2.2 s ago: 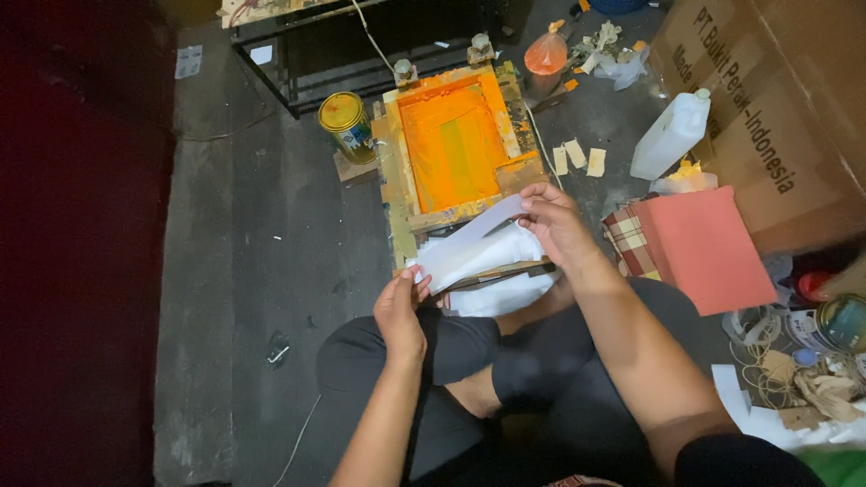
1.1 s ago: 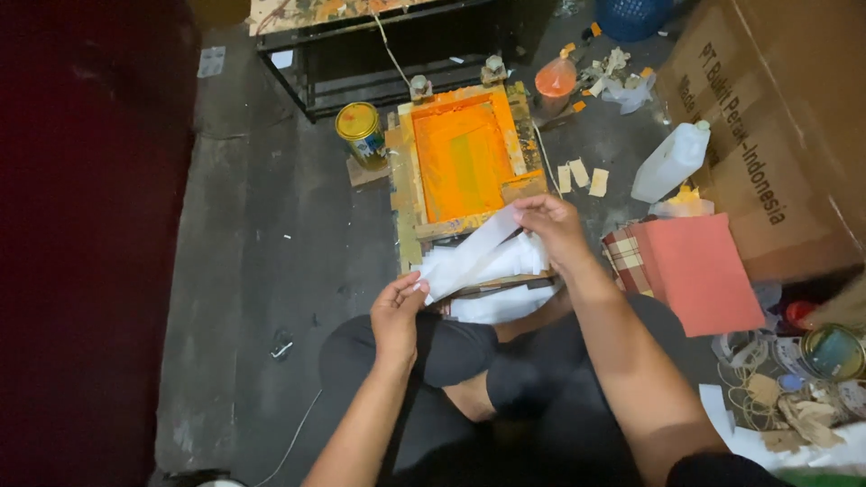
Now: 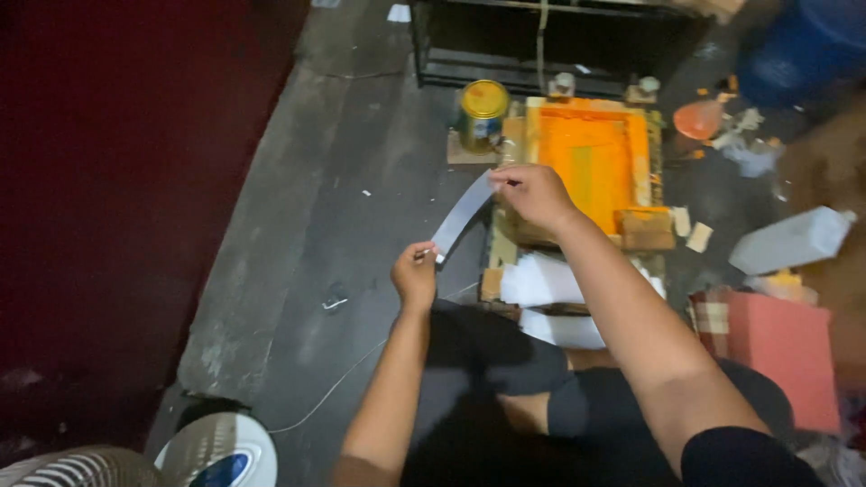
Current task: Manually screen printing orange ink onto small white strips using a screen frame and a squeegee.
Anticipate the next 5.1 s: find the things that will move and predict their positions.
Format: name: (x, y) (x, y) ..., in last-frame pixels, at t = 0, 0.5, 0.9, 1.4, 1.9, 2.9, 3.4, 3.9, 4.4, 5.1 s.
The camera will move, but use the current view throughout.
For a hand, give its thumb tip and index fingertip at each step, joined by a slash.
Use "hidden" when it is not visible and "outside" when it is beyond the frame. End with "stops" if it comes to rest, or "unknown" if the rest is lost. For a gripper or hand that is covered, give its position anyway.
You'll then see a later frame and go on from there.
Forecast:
translucent white strip: (461, 212) (423, 215) (421, 211) (429, 205) (443, 218) (472, 223) stops
translucent white strip: hidden hidden hidden hidden hidden hidden hidden hidden (572, 290) (588, 271)
left hand: (434, 254)/(433, 247) (430, 250)/(425, 244) (429, 251)/(430, 250) (428, 252)/(425, 253) (433, 253)/(420, 238) (532, 293)/(532, 268) (531, 292)/(531, 273) (532, 293)/(530, 275) (522, 286)/(532, 276) (545, 247)/(546, 232)
right hand: (500, 190)/(491, 180) (441, 207)/(435, 189) (439, 216)/(430, 190) (437, 223)/(427, 200) (546, 288)/(530, 259) (604, 315)/(605, 289) (606, 312)/(604, 290) (606, 308)/(606, 297) (621, 293)/(616, 291) (639, 294)/(636, 288)

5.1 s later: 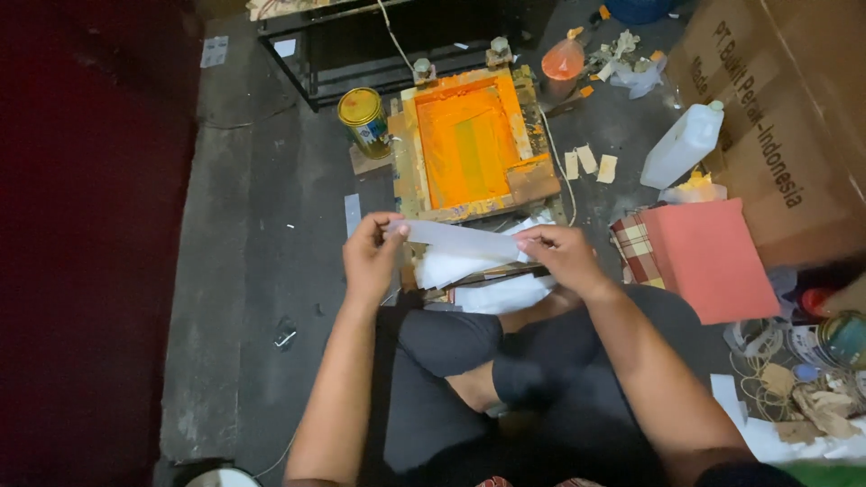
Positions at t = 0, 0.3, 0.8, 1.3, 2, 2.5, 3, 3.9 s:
translucent white strip: (460, 239) (467, 237) (480, 254) (481, 247) (496, 216) (510, 241) (498, 256) (455, 258)
left hand: (407, 231)/(401, 218) (412, 224)/(405, 212) (443, 225)/(443, 214) (447, 214)/(435, 192) (506, 280)/(503, 273) (493, 300)/(493, 293) (472, 314)/(467, 300) (441, 307)/(437, 293)
right hand: (519, 244)/(516, 239) (534, 238)/(526, 238) (499, 267)/(494, 263) (502, 257)/(494, 250) (509, 237)/(506, 229) (522, 229)/(526, 223) (525, 225)/(527, 222) (505, 211)/(501, 192)

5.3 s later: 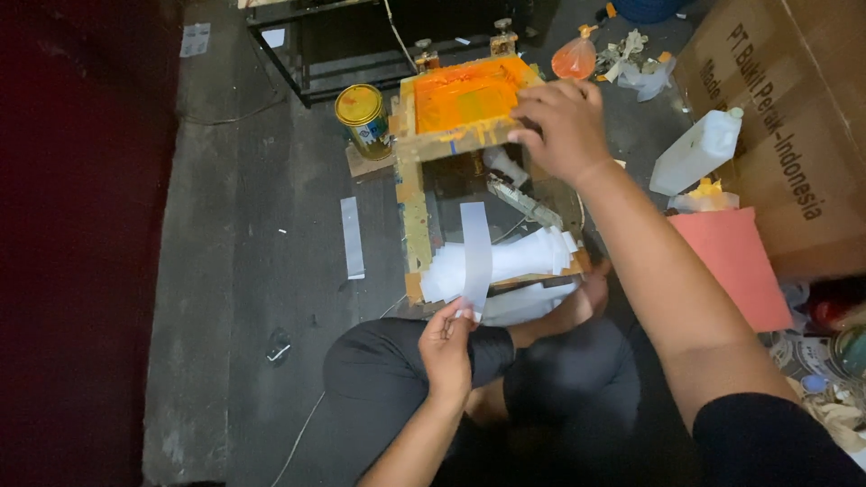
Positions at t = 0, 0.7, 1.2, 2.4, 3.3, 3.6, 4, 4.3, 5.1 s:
translucent white strip: (476, 260) (481, 175) (475, 163) (481, 165) (487, 178) (487, 178) hidden hidden hidden
orange-inked wooden screen frame: (468, 104) (462, 76) (460, 75) (460, 75) (467, 95) (471, 118) (475, 131) (474, 133) (472, 139)
left hand: (465, 317)/(466, 301) (476, 215)/(472, 204) (485, 215)/(480, 200) (475, 219)/(470, 201) (372, 144)/(394, 139) (387, 184)/(401, 180) (406, 218)/(417, 212) (416, 224)/(417, 215) (424, 231)/(423, 222)
right hand: (512, 135)/(516, 116) (511, 80)/(517, 65) (510, 75)/(514, 60) (512, 77)/(515, 61) (516, 109)/(523, 94) (519, 159)/(522, 146) (516, 195)/(518, 184) (515, 198)/(516, 188) (517, 208)/(515, 196)

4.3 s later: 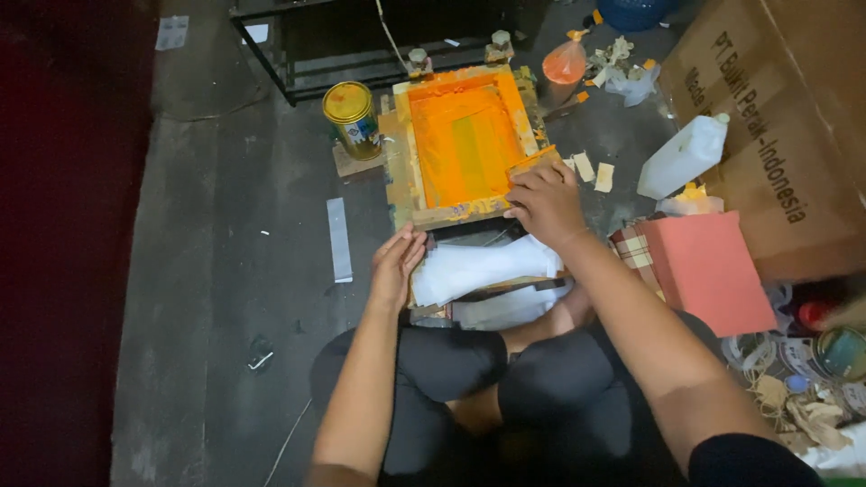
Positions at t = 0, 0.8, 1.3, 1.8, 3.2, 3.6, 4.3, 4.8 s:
wooden squeegee: (536, 166) (536, 166) (531, 184) (535, 180) (483, 199) (465, 107) (471, 159) (467, 147)
left hand: (410, 235)/(410, 225) (418, 241)/(416, 232) (417, 244)/(415, 232) (420, 242)/(417, 233) (413, 253)/(414, 232) stops
right hand: (509, 208)/(510, 198) (510, 217)/(508, 206) (537, 212)/(514, 188) (533, 188)/(526, 172) (481, 211)/(475, 200) (480, 107)/(461, 105) (468, 166)/(461, 161) (465, 150)/(459, 147)

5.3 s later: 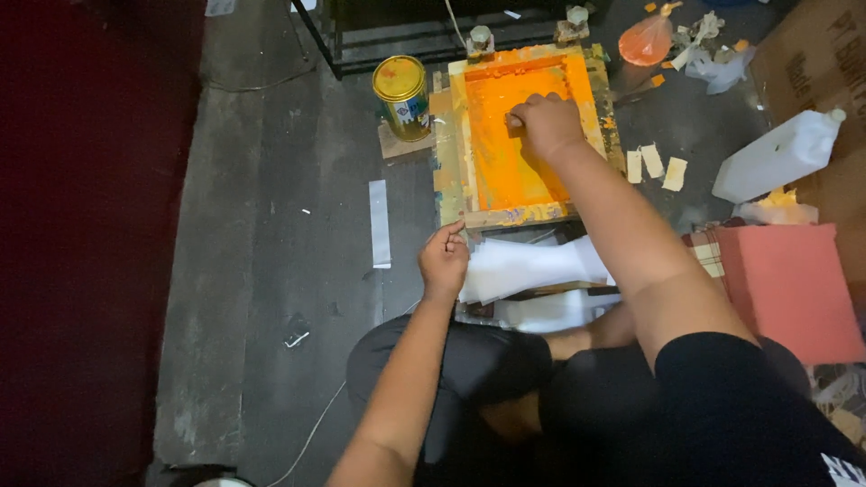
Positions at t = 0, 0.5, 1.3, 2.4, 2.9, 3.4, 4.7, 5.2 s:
wooden squeegee: (533, 122) (542, 188) (531, 119) (544, 189) (534, 128) (535, 155) (537, 140) (541, 198)
right hand: (529, 138)/(516, 120) (543, 192)/(531, 194) (520, 124)/(521, 122) (553, 191)/(534, 193) (532, 138)/(520, 137) (530, 163)/(523, 154) (531, 152)/(526, 143) (536, 210)/(534, 205)

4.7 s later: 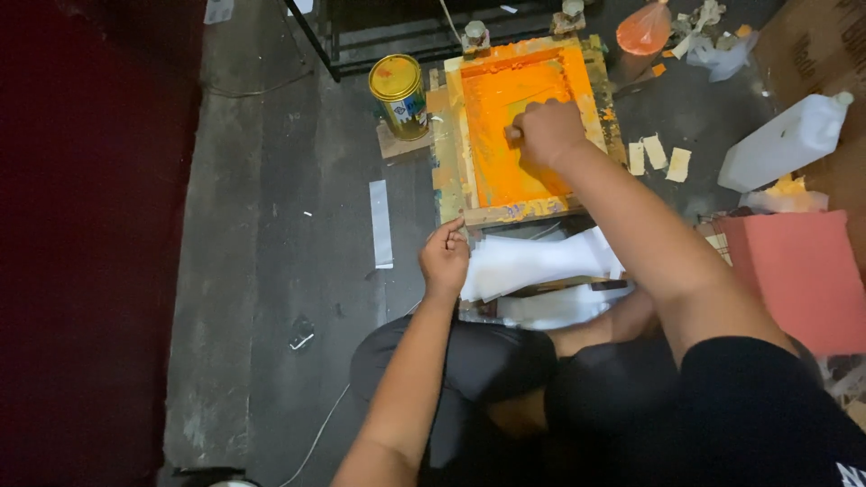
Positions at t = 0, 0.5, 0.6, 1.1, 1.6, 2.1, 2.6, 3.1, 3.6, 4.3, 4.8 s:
wooden squeegee: (533, 133) (539, 191) (537, 180) (527, 121) (539, 155) (545, 195) (527, 115) (532, 135) (549, 197) (612, 182) (601, 184)
right hand: (528, 145)/(523, 136) (534, 203)/(533, 198) (532, 182)/(528, 183) (520, 134)/(509, 118) (528, 175)/(523, 157) (532, 202)/(536, 199) (530, 127)/(527, 127) (524, 147)/(521, 135) (548, 201)/(539, 194) (634, 191)/(609, 171) (608, 199)/(591, 177)

